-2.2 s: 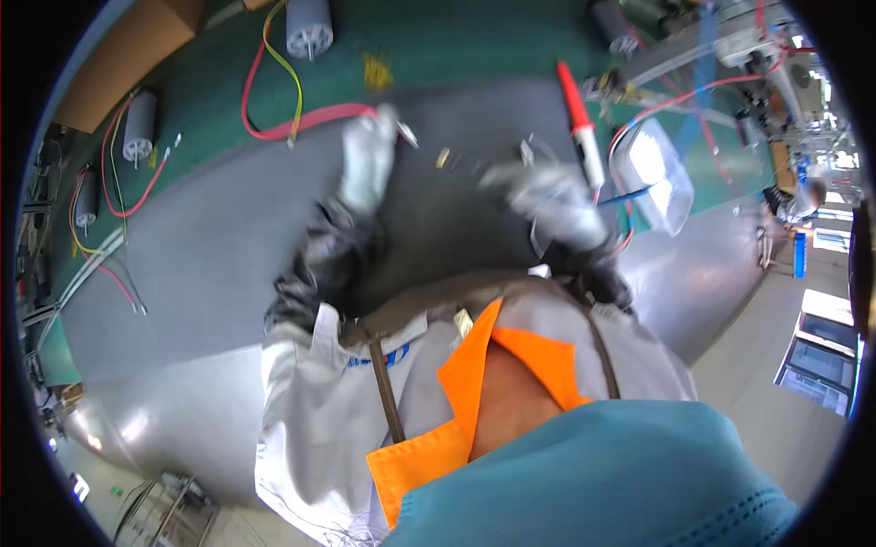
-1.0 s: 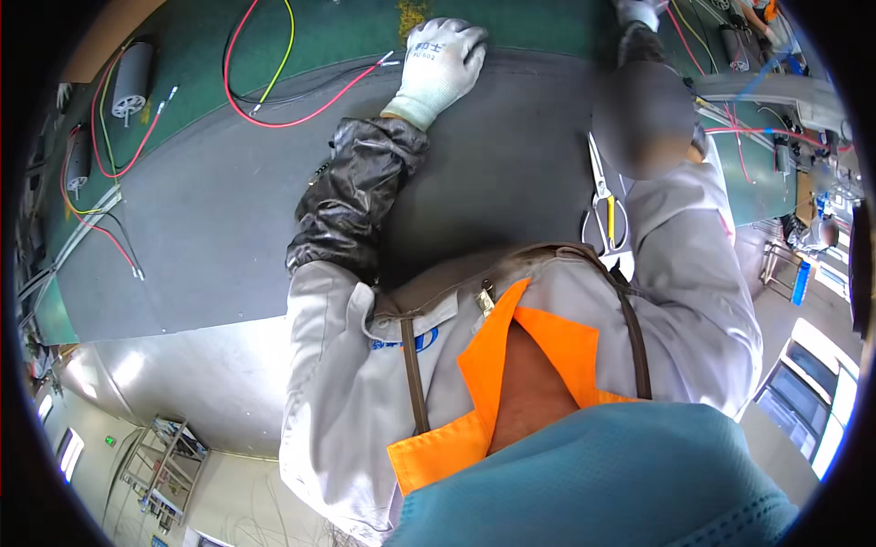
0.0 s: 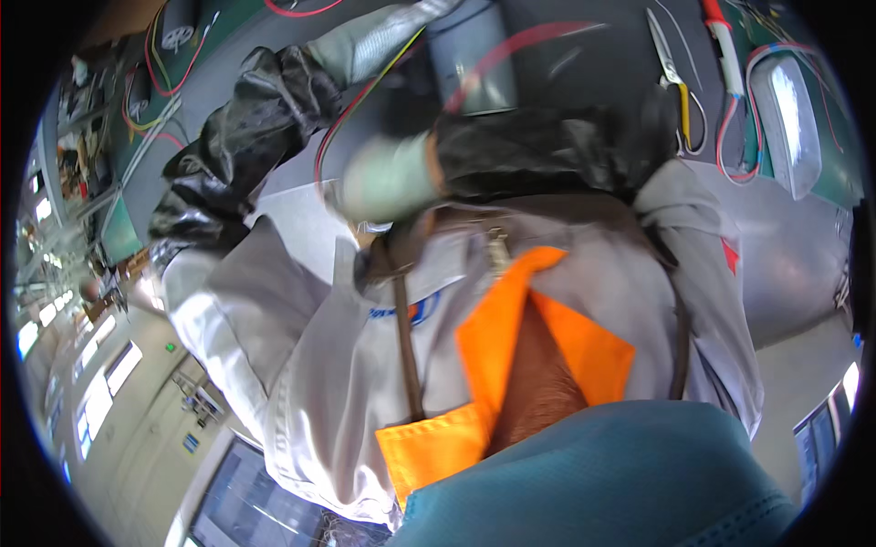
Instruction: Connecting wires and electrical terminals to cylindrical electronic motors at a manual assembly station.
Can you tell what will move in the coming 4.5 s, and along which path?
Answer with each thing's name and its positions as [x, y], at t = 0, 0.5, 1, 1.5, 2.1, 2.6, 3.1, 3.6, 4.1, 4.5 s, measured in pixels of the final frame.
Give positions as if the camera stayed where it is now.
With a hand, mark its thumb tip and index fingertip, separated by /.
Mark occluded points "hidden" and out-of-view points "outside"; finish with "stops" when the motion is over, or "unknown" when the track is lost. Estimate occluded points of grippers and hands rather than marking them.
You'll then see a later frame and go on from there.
gray cylindrical motor with wires: [471, 57] [486, 73] [498, 86] [493, 94] [491, 104] [499, 101] [514, 104] [529, 108] stops
white zip tie: [682, 41] [682, 41] [593, 39] [477, 60] [475, 55] [506, 43] [537, 32] [565, 36] hidden hidden
left hand: [435, 16]/[423, 24] [468, 8]/[439, 28] [473, 7]/[442, 50] [460, 6]/[444, 47] [456, 44]/[451, 45] [471, 32]/[475, 27] [501, 24]/[503, 17] [529, 16]/[529, 8] [522, 11]/outside [499, 17]/outside
right hand: [379, 192]/[367, 186] [673, 10]/[682, 12] [656, 8]/outside [544, 21]/[525, 8] [517, 65]/[507, 44] [524, 43]/[520, 19] outside [563, 3]/outside outside [584, 1]/[582, 7]

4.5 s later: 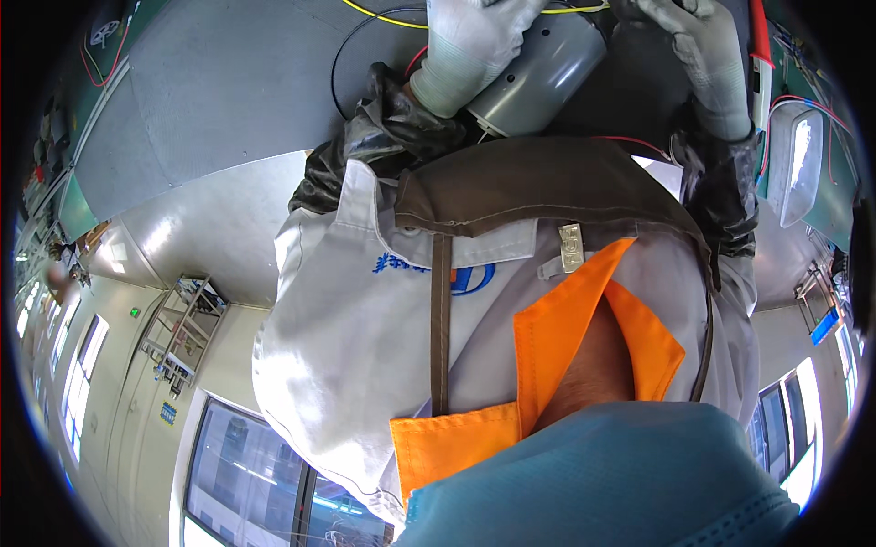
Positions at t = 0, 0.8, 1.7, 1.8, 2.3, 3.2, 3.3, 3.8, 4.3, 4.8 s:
gray cylindrical motor with wires: [541, 75] [521, 46] [564, 81] [561, 77] [556, 66] [580, 70] [586, 42] hidden hidden hidden
scissors with yellow handle: [703, 90] [703, 90] [703, 90] [715, 91] [724, 110] [741, 87] stops
blue test lead with clip: hidden hidden hidden hidden hidden hidden hidden hidden [741, 105] [765, 191]
left hand: outside outside [605, 26]/[598, 1] [614, 12]/outside outside [522, 98]/[558, 10] [557, 58]/outside outside [463, 121]/[471, 107] outside
right hand: outside outside [725, 87]/[733, 71] [696, 118]/[717, 94] [718, 116]/[709, 80] [645, 86]/[619, 84] [636, 32]/[603, 31] [759, 37]/[759, 32] [625, 61]/[617, 44] [727, 81]/[755, 44]

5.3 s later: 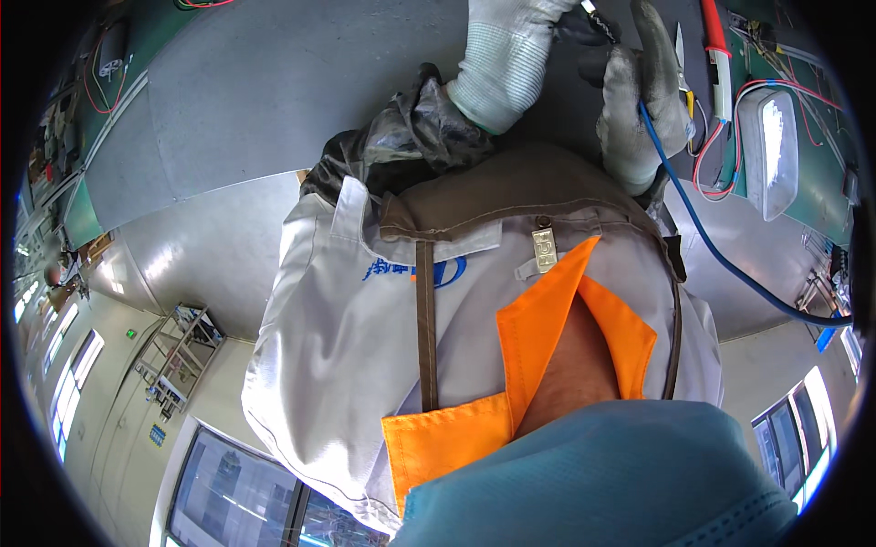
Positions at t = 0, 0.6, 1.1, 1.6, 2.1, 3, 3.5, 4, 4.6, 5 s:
gray cylindrical motor with wires: hidden hidden hidden hidden hidden hidden outside [414, 19] [506, 26] [578, 59]
red and white test probe: [717, 49] [716, 42] outside [701, 23] [715, 47] [726, 64] stops
blue test lead with clip: [673, 178] [671, 44] [703, 90] [716, 117] [725, 9] stops
left hand: outside outside outside outside outside/[330, 2] outside outside outside outside [520, 3]/[492, 6]
right hand: [615, 57]/[642, 17] [713, 65]/[724, 48] outside [710, 56]/[714, 38] [727, 80]/[720, 79] unknown

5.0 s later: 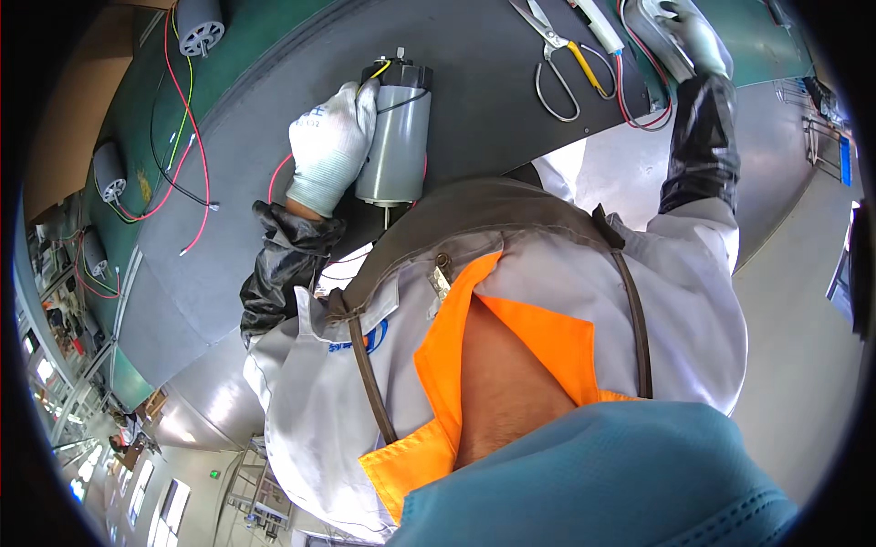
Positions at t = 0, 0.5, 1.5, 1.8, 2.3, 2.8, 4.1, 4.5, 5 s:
gray cylindrical motor with wires: [397, 134] [389, 133] [366, 142] [367, 149] [338, 177] [346, 158] [342, 153] [363, 150] [446, 128]
white zip tie: hidden hidden hidden hidden [379, 112] [385, 90] [410, 57] hidden hidden
left hand: [373, 86]/[360, 99] [365, 82]/[356, 90] [356, 93]/[364, 101] [357, 88]/[352, 125] [333, 107]/[345, 140] [359, 79]/[363, 84] [369, 79]/[362, 66] [388, 72]/[384, 65] [455, 75]/[454, 66]
right hand: [666, 20]/[666, 13] [684, 5]/outside [548, 41]/[547, 40] [524, 50]/[519, 44] [413, 116]/[402, 104] [404, 80]/[391, 67] [423, 30]/[425, 34] [433, 8]/[442, 13] [474, 27]/[473, 35]

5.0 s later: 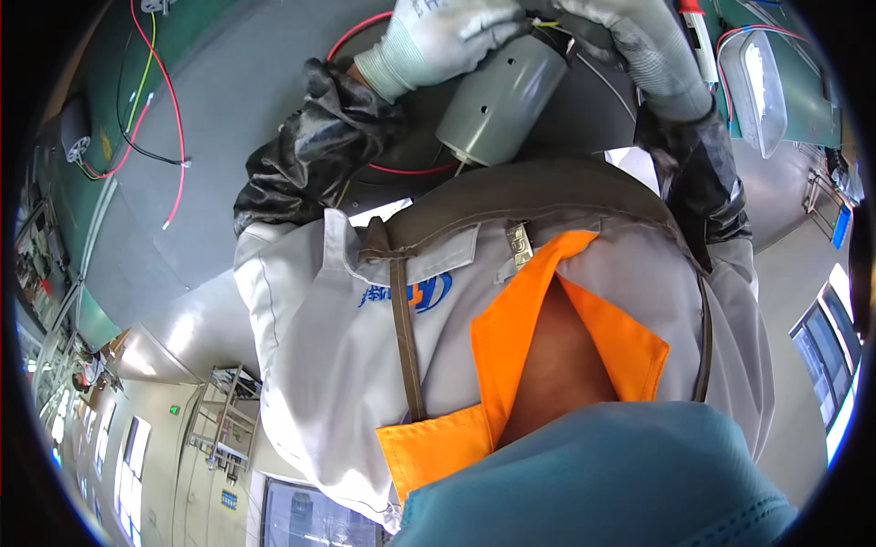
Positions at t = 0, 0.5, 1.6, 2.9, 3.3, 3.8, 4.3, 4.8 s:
gray cylindrical motor with wires: [504, 98] [533, 87] [518, 99] hidden hidden hidden hidden hidden
scissors with yellow handle: hidden [658, 78] [629, 42] [671, 19] stops
red and white test probe: [695, 25] [695, 25] [695, 25] [695, 25] [695, 25] [695, 25] [695, 25] outside
blue test lead with clip: outside outside outside hidden [672, 113] [709, 146] [686, 62] [722, 109]
left hand: [506, 28]/[509, 18] [489, 26]/outside outside [327, 90]/[355, 76] [465, 115]/[478, 117] outside outside outside
right hand: outside outside [626, 72]/[617, 13] outside [563, 112]/[535, 88] [628, 40]/outside [656, 31]/outside outside

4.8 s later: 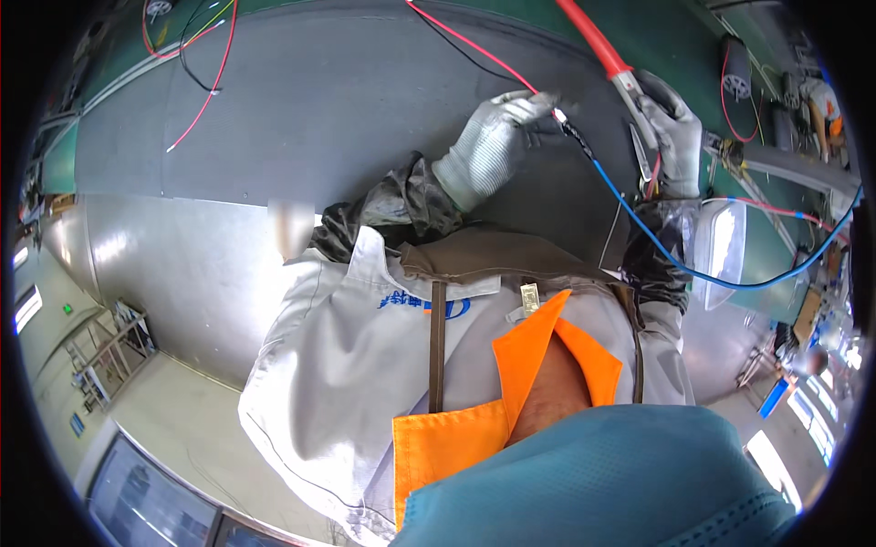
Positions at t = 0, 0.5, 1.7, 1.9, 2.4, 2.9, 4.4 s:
gray cylindrical motor with wires: [736, 68] [736, 68] [728, 59] [728, 58] [666, 83] [513, 161] [503, 195]
red and white test probe: [616, 71] [599, 44] hidden hidden hidden [689, 186] [689, 186]
blue test lead with clip: [664, 253] [655, 244] hidden hidden [781, 179] stops
white zip tie: [610, 235] [610, 235] [610, 235] [610, 235] [610, 235] hidden [567, 189]
left hand: [540, 94]/[556, 102] [538, 99]/[557, 98] [541, 79]/[553, 53] [551, 90]/[563, 56] [560, 65]/[567, 30] [473, 97]/[475, 60] [493, 125]/[456, 137]
right hand: [645, 98]/[645, 78] [624, 65]/[625, 57] [708, 62]/[732, 59] [716, 70]/[740, 75] [665, 100]/[672, 83] [581, 111]/[579, 92] [636, 188]/[626, 167]

